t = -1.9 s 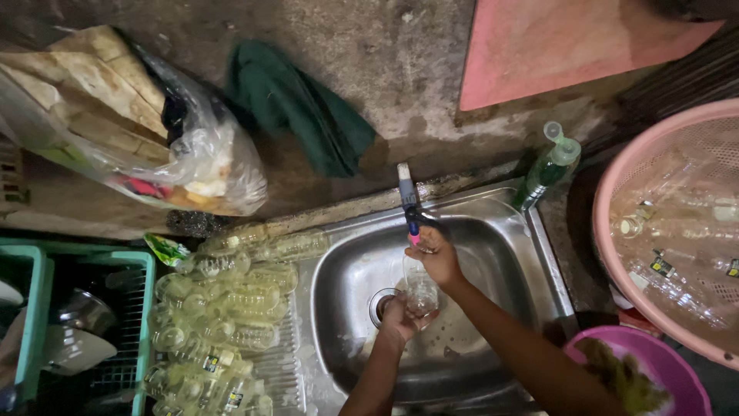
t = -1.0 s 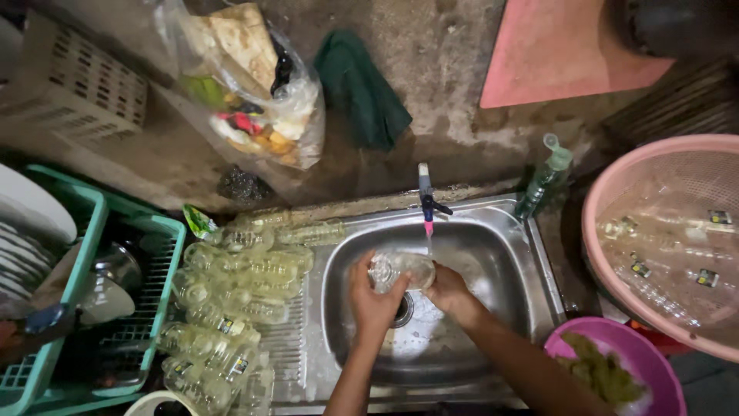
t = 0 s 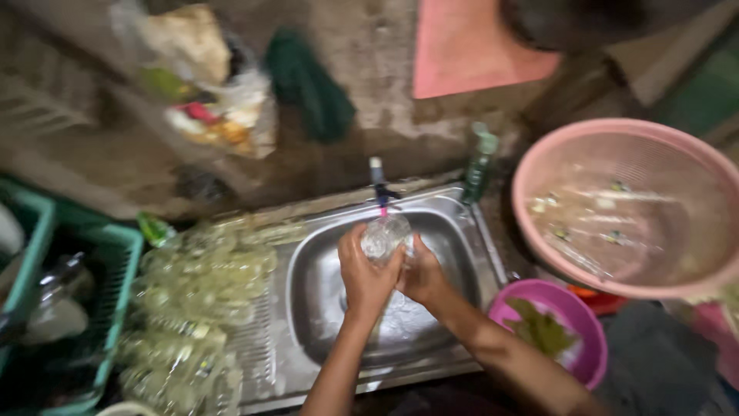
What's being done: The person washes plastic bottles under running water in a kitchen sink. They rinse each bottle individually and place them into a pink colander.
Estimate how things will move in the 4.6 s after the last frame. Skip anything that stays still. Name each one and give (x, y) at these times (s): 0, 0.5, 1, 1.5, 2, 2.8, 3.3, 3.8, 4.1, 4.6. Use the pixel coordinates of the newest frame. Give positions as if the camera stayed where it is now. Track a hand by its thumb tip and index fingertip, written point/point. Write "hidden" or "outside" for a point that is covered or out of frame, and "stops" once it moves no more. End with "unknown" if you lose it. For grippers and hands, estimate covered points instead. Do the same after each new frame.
clear plastic bottle with white label: (388, 238) (494, 225) (622, 250) (603, 255) hidden hidden hidden hidden hidden hidden
clear plastic bottle with black and yellow label: (226, 391) (226, 391) (226, 391) (226, 391) (226, 391) (226, 391) (242, 357) (336, 264) (383, 235) (387, 233)
left hand: (400, 247)/(364, 225) (508, 268)/(481, 234) (622, 277)/(608, 243) (590, 258)/(584, 225) (501, 245)/(502, 240) (255, 360)/(227, 356) (269, 361)/(235, 361) (335, 259)/(334, 259) (375, 251)/(378, 249) (373, 229)/(385, 233)
right hand: (417, 235)/(389, 243) (507, 226)/(494, 225) (638, 260)/(644, 264) (603, 257)/(625, 257) (508, 246)/(510, 234) (341, 277)/(339, 274) (320, 309)/(318, 306) (354, 275)/(368, 259) (391, 241)/(393, 238) (402, 249)/(411, 232)

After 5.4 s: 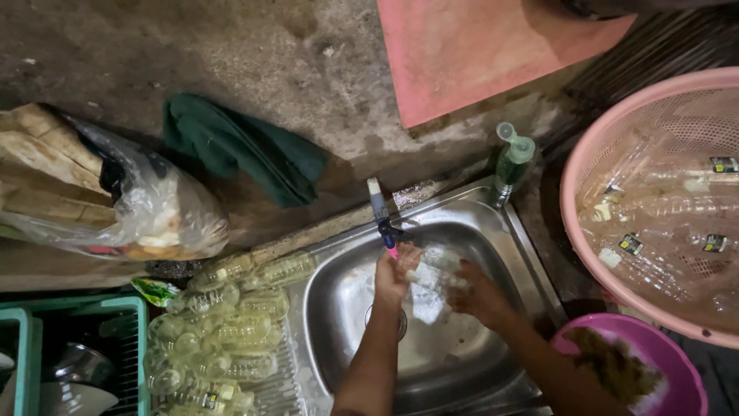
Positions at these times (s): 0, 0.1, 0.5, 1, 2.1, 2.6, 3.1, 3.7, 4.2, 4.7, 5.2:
clear plastic bottle with black and yellow label: (436, 273) (431, 275) (403, 263) (396, 274) (414, 285) (413, 284) (414, 291) (409, 291) (414, 287) (384, 318) (362, 305)
left hand: (391, 244)/(402, 248) (391, 245)/(402, 248) (362, 248)/(376, 252) (347, 257)/(365, 258) (391, 271)/(397, 261) (435, 318)/(412, 292) (427, 317)/(407, 292) (425, 315)/(407, 290) (417, 309)/(404, 290) (357, 327)/(375, 318) (342, 318)/(325, 306)
right hand: (461, 272)/(458, 267) (456, 277)/(453, 268) (422, 261)/(426, 246) (414, 289)/(404, 267) (422, 312)/(420, 274) (416, 308)/(417, 269) (414, 269)/(417, 246) (393, 258)/(398, 238) (401, 250)/(401, 238) (404, 269)/(402, 264) (405, 262)/(400, 259)

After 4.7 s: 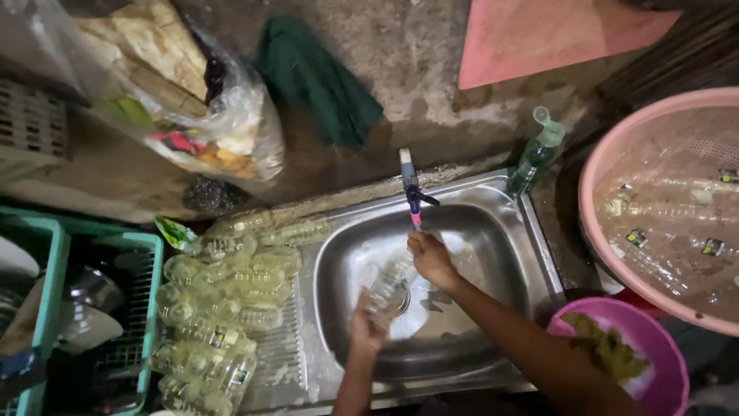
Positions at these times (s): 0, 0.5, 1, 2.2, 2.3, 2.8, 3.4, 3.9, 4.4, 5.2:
clear plastic bottle with black and yellow label: (391, 282) (377, 260) (377, 269) (379, 257) (375, 260) (391, 265) (394, 250) (437, 220) (415, 265) (412, 259)
left hand: (364, 289)/(380, 285) (357, 268)/(341, 257) (346, 276)/(355, 269) (355, 267)/(343, 259) (368, 269)/(346, 255) (393, 273)/(368, 251) (382, 259)/(363, 246) (417, 235)/(422, 235) (408, 273)/(421, 282) (422, 276)/(416, 258)
right hand: (414, 242)/(413, 237) (417, 233)/(412, 231) (409, 239)/(408, 227) (423, 243)/(423, 226) (421, 264)/(416, 245) (415, 258)/(405, 247) (424, 230)/(422, 228) (465, 195)/(473, 185) (414, 235)/(414, 219) (418, 235)/(420, 217)

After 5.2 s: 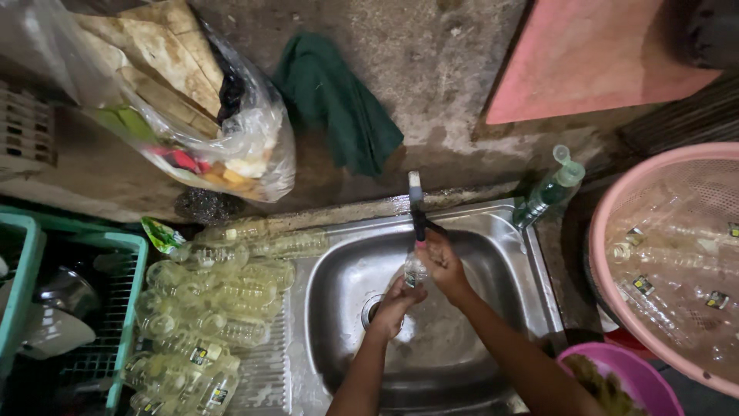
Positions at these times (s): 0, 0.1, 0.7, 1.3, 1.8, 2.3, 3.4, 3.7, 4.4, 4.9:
clear plastic bottle with black and yellow label: (413, 277) (416, 274) (409, 278) (426, 323) (431, 299) (435, 310) (523, 292) (656, 281) (737, 287) hidden
black faucet handle: (433, 226) (433, 226) (434, 213) (438, 202) stops
left hand: (422, 296)/(417, 275) (420, 295)/(413, 274) (416, 306)/(402, 282) (410, 332)/(409, 300) (459, 350)/(416, 302) (479, 382)/(439, 334) (473, 306)/(449, 266) (582, 287)/(545, 240) (661, 294)/(618, 252) (489, 276)/(478, 252)
right hand: (423, 254)/(426, 235) (428, 249)/(430, 233) (437, 223)/(437, 227) (439, 302)/(440, 282) (471, 289)/(460, 283) (440, 295)/(424, 296) (602, 294)/(618, 268) outside outside (510, 276)/(530, 250)

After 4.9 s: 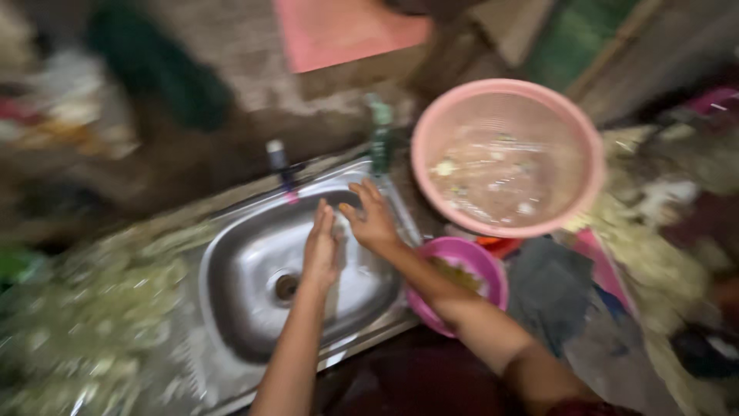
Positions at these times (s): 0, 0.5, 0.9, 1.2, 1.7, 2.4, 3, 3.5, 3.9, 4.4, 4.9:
yellowish clear plastic bottle: (185, 239) (185, 239) (185, 239) (185, 239) (183, 264) (289, 245) (291, 239) (301, 232) (309, 250) (313, 256) (309, 269)
black faucet handle: (296, 169) (296, 169) (296, 169) (296, 169) (296, 169) (296, 188) (295, 201) stops
left hand: (326, 212)/(324, 202) (208, 288)/(209, 279) (191, 302)/(195, 309) (208, 264)/(197, 261) (194, 244)/(202, 274) (307, 262)/(296, 259) (291, 231)/(302, 238) (284, 227)/(298, 232) (305, 228)/(308, 231) (306, 233)/(297, 220) (293, 235)/(294, 231)
right hand: (344, 209)/(355, 186) (222, 286)/(222, 260) (209, 296)/(216, 284) (218, 261)/(225, 255) (247, 256)/(247, 247) (290, 195)/(297, 186) (311, 230)/(313, 211) (301, 239)/(320, 215) (322, 267)/(333, 244) (308, 270)/(318, 243) (301, 262)/(315, 247)

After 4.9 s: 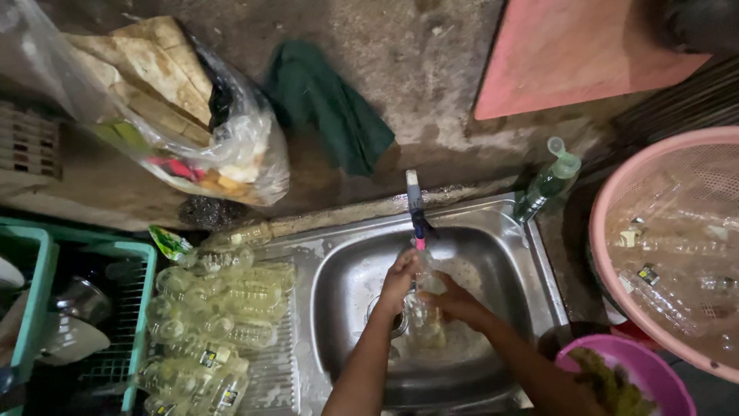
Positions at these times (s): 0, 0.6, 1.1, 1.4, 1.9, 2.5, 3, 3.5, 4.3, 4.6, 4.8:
yellowish clear plastic bottle: (426, 300) (424, 284) (406, 268) (411, 283) (426, 283) (428, 284) (426, 282) (426, 283) (390, 288) (376, 282) (373, 289)
black faucet handle: (428, 226) (428, 226) (428, 226) (428, 226) (428, 226) (428, 226) (429, 226) (433, 219) (430, 200) stops
left hand: (415, 259)/(414, 250) (403, 256)/(413, 262) (381, 247)/(391, 251) (426, 277)/(410, 265) (440, 282)/(419, 252) (440, 277)/(420, 248) (438, 280)/(419, 249) (439, 283)/(422, 250) (364, 292)/(373, 273) (363, 288)/(332, 266) (357, 290)/(328, 271)
right hand: (422, 296)/(435, 275) (442, 261)/(419, 279) (435, 263)/(428, 255) (460, 300)/(454, 289) (434, 289)/(439, 266) (445, 257)/(447, 237) (434, 237)/(436, 224) (445, 225)/(443, 217) (414, 258)/(411, 256) (420, 254)/(408, 259) (419, 256)/(407, 263)

